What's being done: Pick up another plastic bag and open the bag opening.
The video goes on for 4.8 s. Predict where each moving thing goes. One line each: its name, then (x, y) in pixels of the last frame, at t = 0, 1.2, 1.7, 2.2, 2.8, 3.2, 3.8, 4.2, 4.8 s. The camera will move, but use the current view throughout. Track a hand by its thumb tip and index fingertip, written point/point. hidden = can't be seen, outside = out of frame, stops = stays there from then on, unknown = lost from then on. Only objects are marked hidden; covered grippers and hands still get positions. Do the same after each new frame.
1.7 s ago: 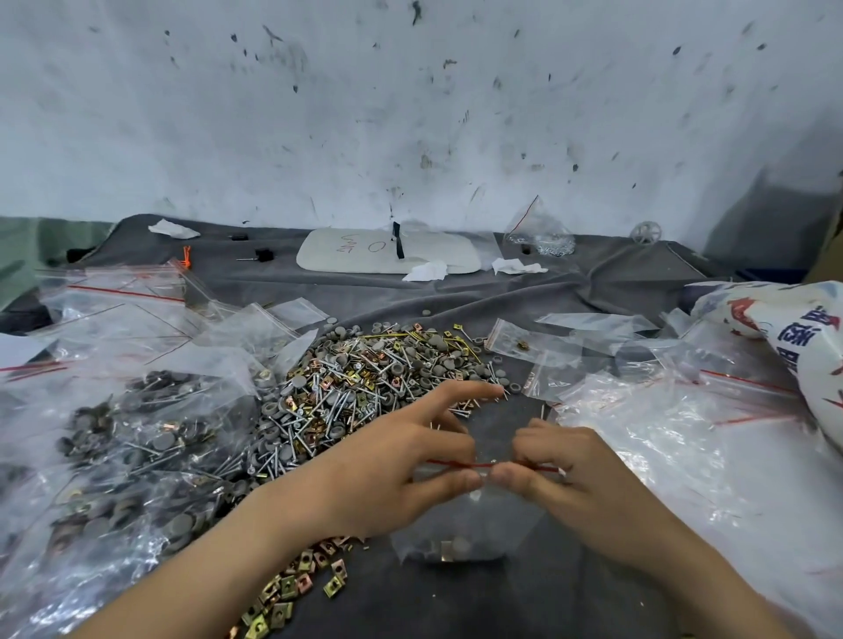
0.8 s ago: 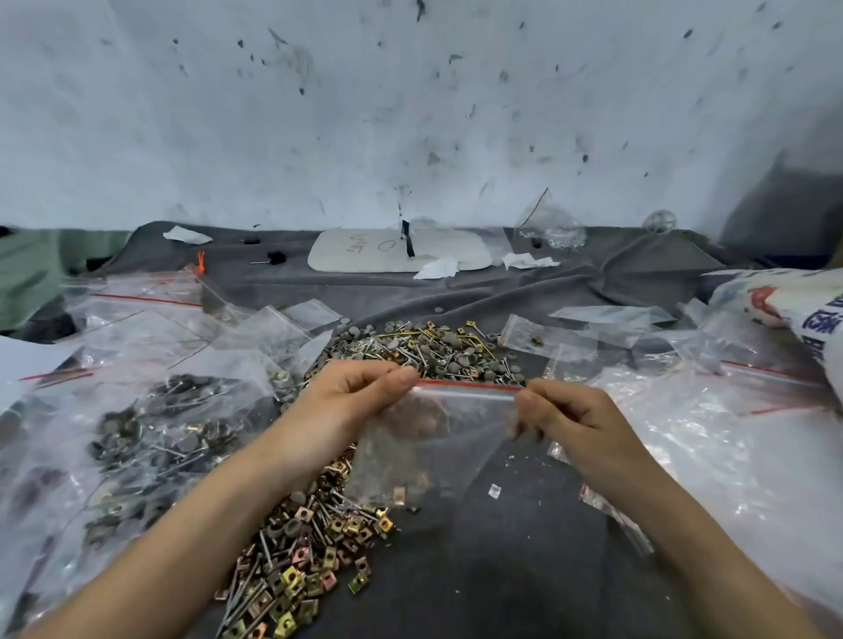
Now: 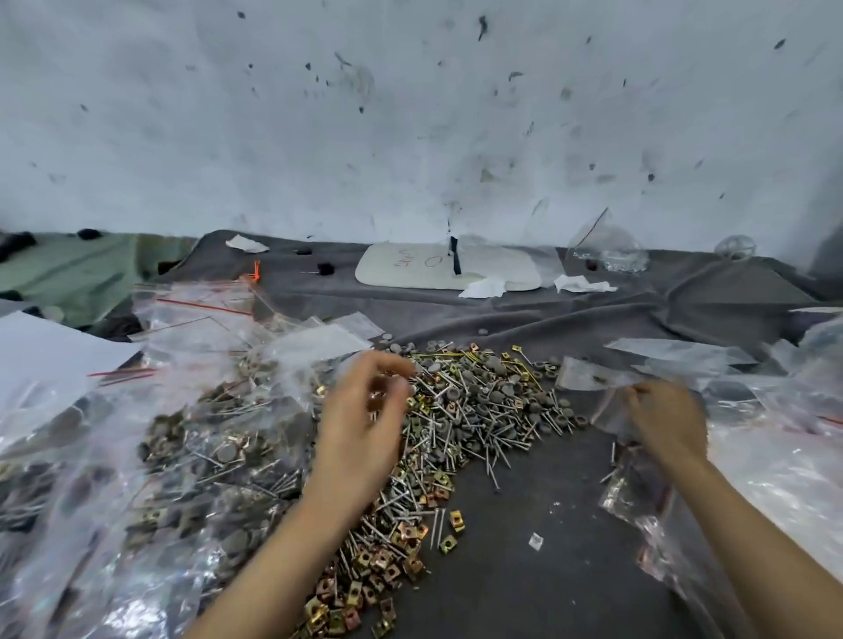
clear zip bag: (616, 411) (583, 462) (577, 529) (586, 548) (594, 541) (540, 506) (525, 547) (519, 592) (526, 583)
silver nail: hidden hidden hidden hidden hidden hidden hidden (514, 485) (531, 605)
left hand: (406, 376)/(418, 372) (539, 476)/(540, 440) (560, 513)/(550, 447) (560, 507)/(528, 478) (566, 498)/(551, 494) (510, 483)/(518, 488) (473, 501)/(483, 522) (478, 506)/(480, 532) (464, 493)/(471, 516)
right hand: (634, 386)/(634, 396) (635, 424)/(622, 425) (581, 446)/(552, 474) (548, 508)/(539, 503) (562, 501)/(555, 496) (536, 453)/(535, 459) (531, 449)/(533, 449) (524, 481)/(516, 474) (497, 496)/(504, 494)

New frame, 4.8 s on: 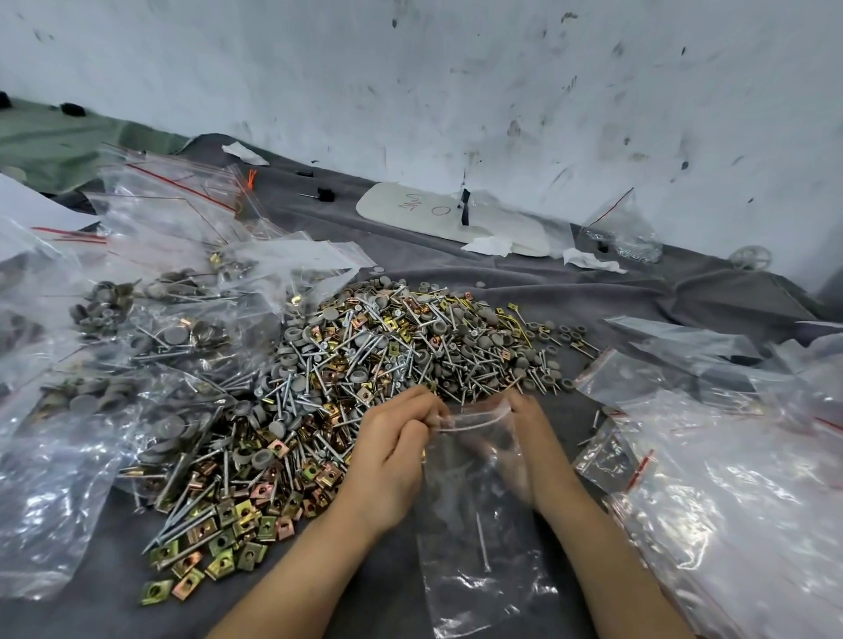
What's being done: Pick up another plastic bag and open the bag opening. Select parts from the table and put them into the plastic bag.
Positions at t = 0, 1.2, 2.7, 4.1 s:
clear zip bag: (481, 520) (494, 528) (491, 505) (457, 465)
silver nail: hidden hidden (513, 390) (457, 516)
left hand: (429, 416)/(432, 442) (450, 431)/(455, 453) (462, 423)/(474, 420) (417, 381)/(433, 380)
right hand: (462, 440)/(472, 435) (513, 382)/(499, 403) (521, 389)/(558, 328) (477, 435)/(473, 416)

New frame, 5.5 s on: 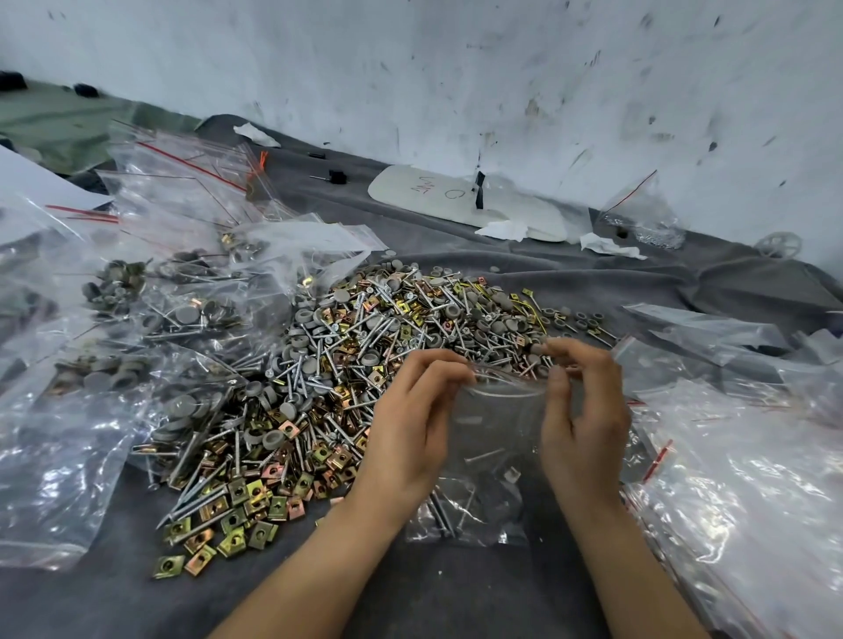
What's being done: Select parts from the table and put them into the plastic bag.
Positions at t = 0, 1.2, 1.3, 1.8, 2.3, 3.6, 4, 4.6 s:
clear zip bag: (481, 461) (461, 427) (462, 429) (466, 440) (483, 477) (474, 453) (461, 446) (455, 433)
left hand: (454, 379)/(469, 374) (412, 353)/(428, 348) (416, 354)/(430, 353) (439, 378)/(445, 380) (463, 396)/(465, 408) (460, 375)/(465, 371) (435, 360)/(439, 363) (417, 356)/(424, 356)
right hand: (558, 362)/(549, 340) (498, 402)/(495, 396) (494, 409)/(495, 396) (521, 385)/(519, 383) (530, 373)/(522, 364) (553, 354)/(525, 360) (491, 414)/(491, 388) (503, 395)/(499, 383)

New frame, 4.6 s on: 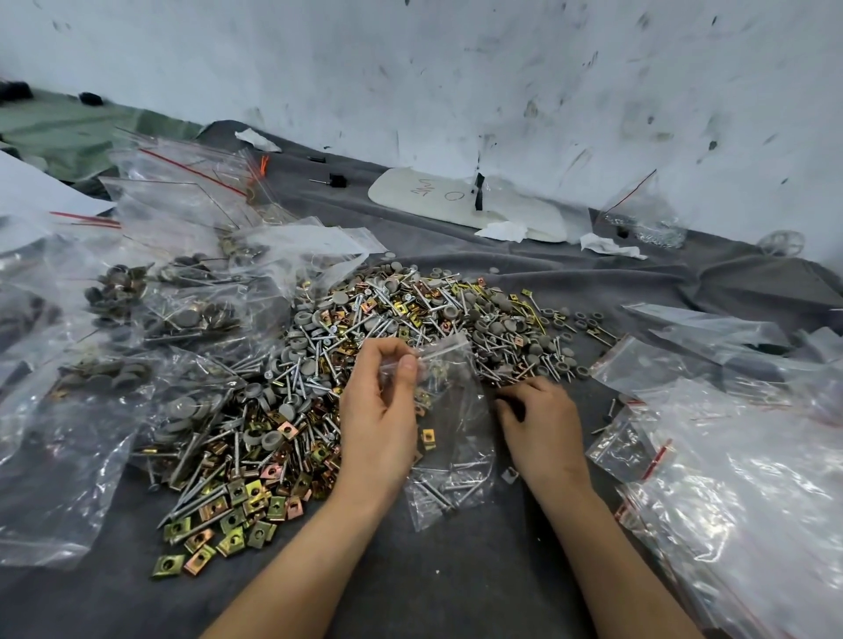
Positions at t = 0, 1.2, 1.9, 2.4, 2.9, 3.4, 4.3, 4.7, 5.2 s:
clear zip bag: (450, 432) (468, 438) (451, 425) (454, 428) (453, 426) (464, 440) (454, 424) (430, 413) (424, 410)
left hand: (413, 356)/(420, 356) (461, 387)/(468, 383) (408, 356)/(420, 350) (418, 363)/(432, 358) (425, 364)/(437, 360) (461, 390)/(466, 380) (420, 358)/(432, 352) (385, 353)/(394, 339) (384, 348)/(392, 335)
right hand: (501, 395)/(497, 383) (528, 365)/(542, 332) (514, 385)/(503, 374) (513, 385)/(512, 370) (494, 396)/(495, 381) (538, 357)/(541, 334) (503, 354)/(495, 341) (455, 390)/(459, 374) (447, 382)/(443, 353)

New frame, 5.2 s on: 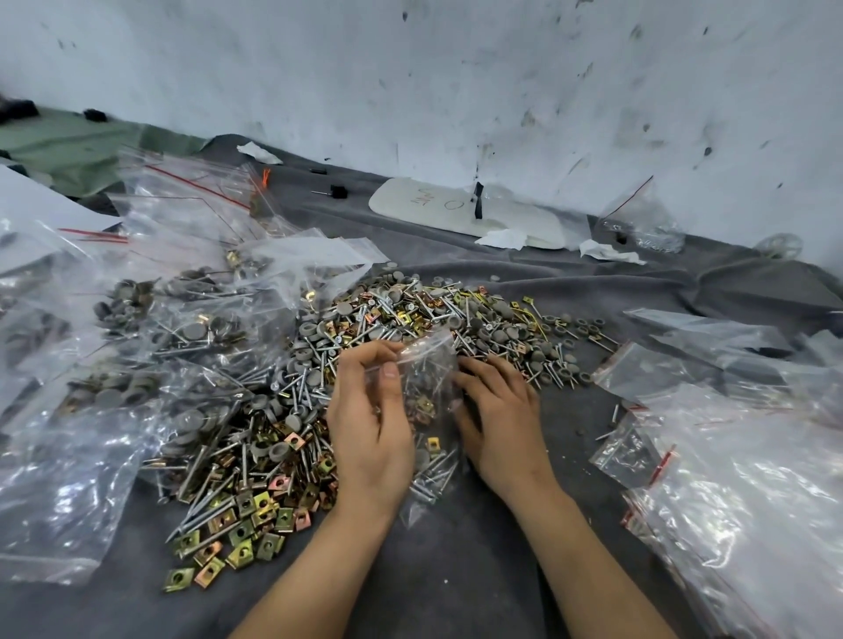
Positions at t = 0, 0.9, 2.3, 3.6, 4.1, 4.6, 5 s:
clear zip bag: (429, 422) (428, 425) (431, 419) (418, 407) (425, 410) (426, 416) (466, 424)
left hand: (389, 360)/(397, 348) (386, 367)/(395, 357) (405, 371)/(399, 348) (379, 365)/(384, 354) (387, 364)/(395, 354) (397, 360)/(410, 358) (473, 410)/(488, 403)
right hand: (451, 393)/(447, 363) (460, 397)/(456, 377) (481, 411)/(465, 399) (440, 399)/(436, 353) (478, 376)/(484, 378) (488, 383)/(496, 379) (500, 373)/(510, 370)

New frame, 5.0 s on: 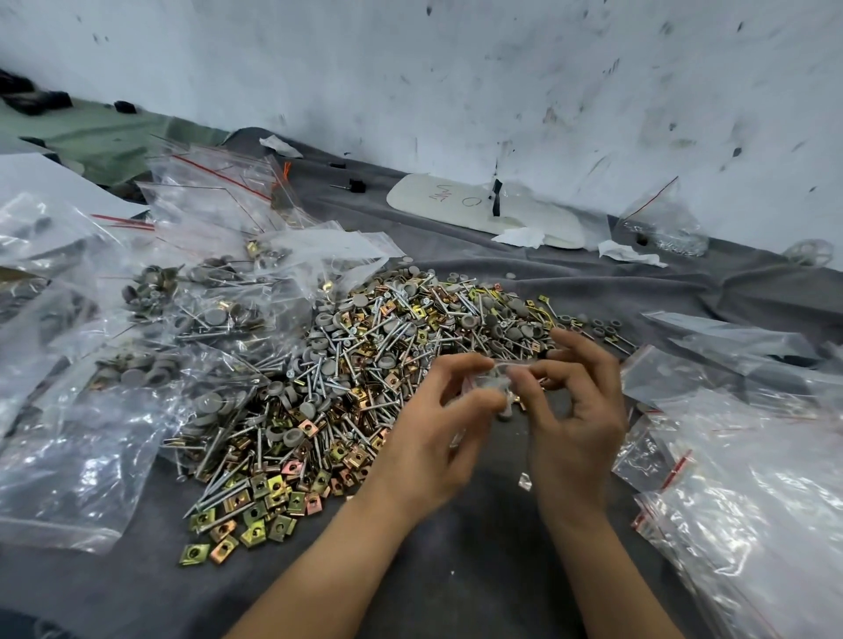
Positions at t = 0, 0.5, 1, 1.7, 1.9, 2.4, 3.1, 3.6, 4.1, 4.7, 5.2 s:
clear zip bag: (481, 415) (490, 403) (440, 396) (470, 404) (483, 406) (492, 420) (446, 398) (436, 405) stops
grey round cap: hidden (505, 410) (434, 433) hidden hidden hidden hidden hidden hidden hidden hidden
grey round cap: hidden hidden hidden (521, 367) (511, 367) (501, 367) hidden hidden hidden hidden hidden
left hand: (488, 401)/(503, 394) (484, 391)/(496, 387) (397, 342)/(401, 338) (460, 379)/(465, 374) (483, 392)/(485, 389) (494, 400)/(502, 395) (417, 348)/(423, 344) (385, 347)/(397, 340) (384, 344)/(400, 339) (386, 344)/(399, 339) (409, 345)/(421, 341)
right hand: (517, 366)/(526, 363) (563, 353)/(548, 339) (497, 408)/(491, 400) (530, 369)/(527, 350) (519, 369)/(522, 357) (509, 369)/(515, 356) (471, 396)/(472, 366) (480, 390)/(470, 379) (472, 378)/(466, 353) (476, 378)/(469, 358) (518, 364)/(521, 349)

